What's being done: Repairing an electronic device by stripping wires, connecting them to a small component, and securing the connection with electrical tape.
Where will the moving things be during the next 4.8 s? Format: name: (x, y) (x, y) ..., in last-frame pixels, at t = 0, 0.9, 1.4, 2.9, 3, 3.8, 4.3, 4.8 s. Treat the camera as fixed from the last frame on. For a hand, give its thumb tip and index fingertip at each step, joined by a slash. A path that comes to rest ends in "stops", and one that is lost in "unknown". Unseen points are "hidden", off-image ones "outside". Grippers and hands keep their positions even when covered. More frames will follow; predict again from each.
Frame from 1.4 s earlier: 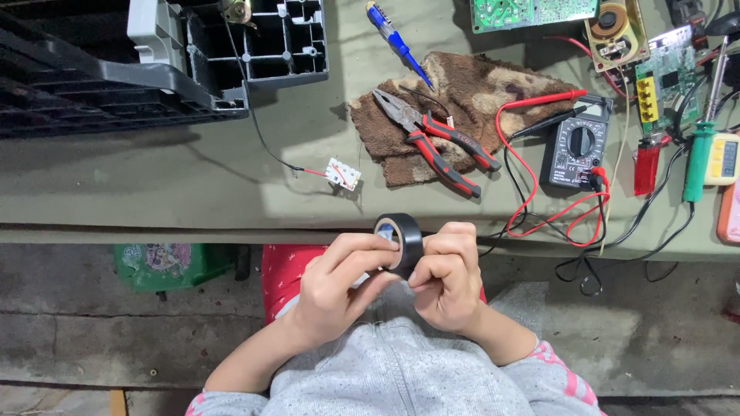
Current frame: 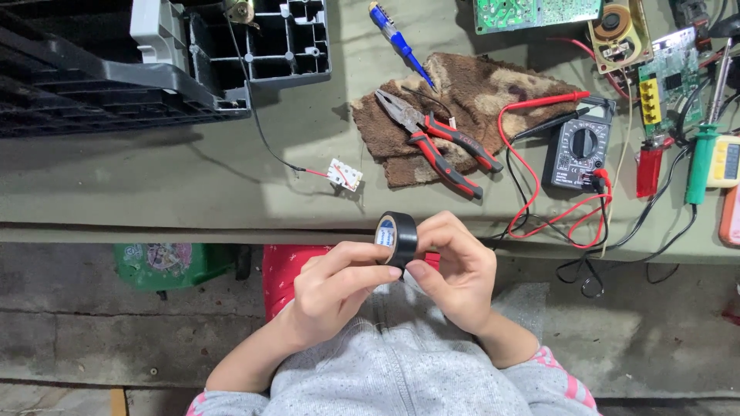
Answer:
roll of black electrical tape: (397, 239) (400, 246) (384, 277) (401, 281) (409, 276) (413, 272) (418, 266) (419, 262)
left hand: (382, 279)/(394, 274) (383, 260)/(385, 264) (370, 260)/(367, 261) (353, 259)/(363, 245) (368, 269)/(365, 247) (381, 258)/(383, 243) (390, 259)/(370, 260) (392, 255)/(366, 258)
right hand: (410, 268)/(413, 254) (417, 252)/(423, 211) (387, 277)/(390, 250) (392, 268)/(392, 266) (395, 264)/(402, 263) (394, 259)/(410, 260) (397, 257)/(410, 258) (401, 248)/(407, 252)

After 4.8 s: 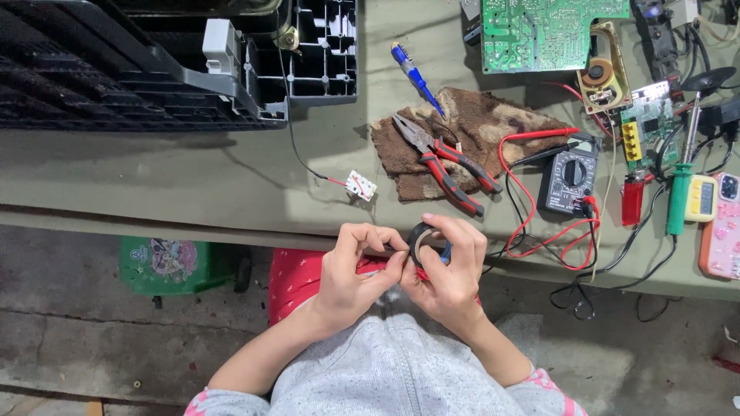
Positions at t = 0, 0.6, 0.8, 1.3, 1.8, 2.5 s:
roll of black electrical tape: (429, 247) (422, 249) (422, 251) (443, 275) (663, 203) (660, 182)
short strip of black electrical tape: hidden (384, 244) (384, 248) (393, 261) (339, 214) (395, 260)
left hand: (401, 252)/(378, 252) (391, 252)/(367, 224) (387, 251)/(368, 218) (395, 263)/(379, 222) (331, 226)/(308, 178) (379, 260)/(379, 219)
right hand: (409, 245)/(414, 250) (399, 250)/(413, 257) (401, 255)/(411, 261) (411, 288)/(435, 287) (637, 210)/(640, 202) (397, 269)/(391, 236)

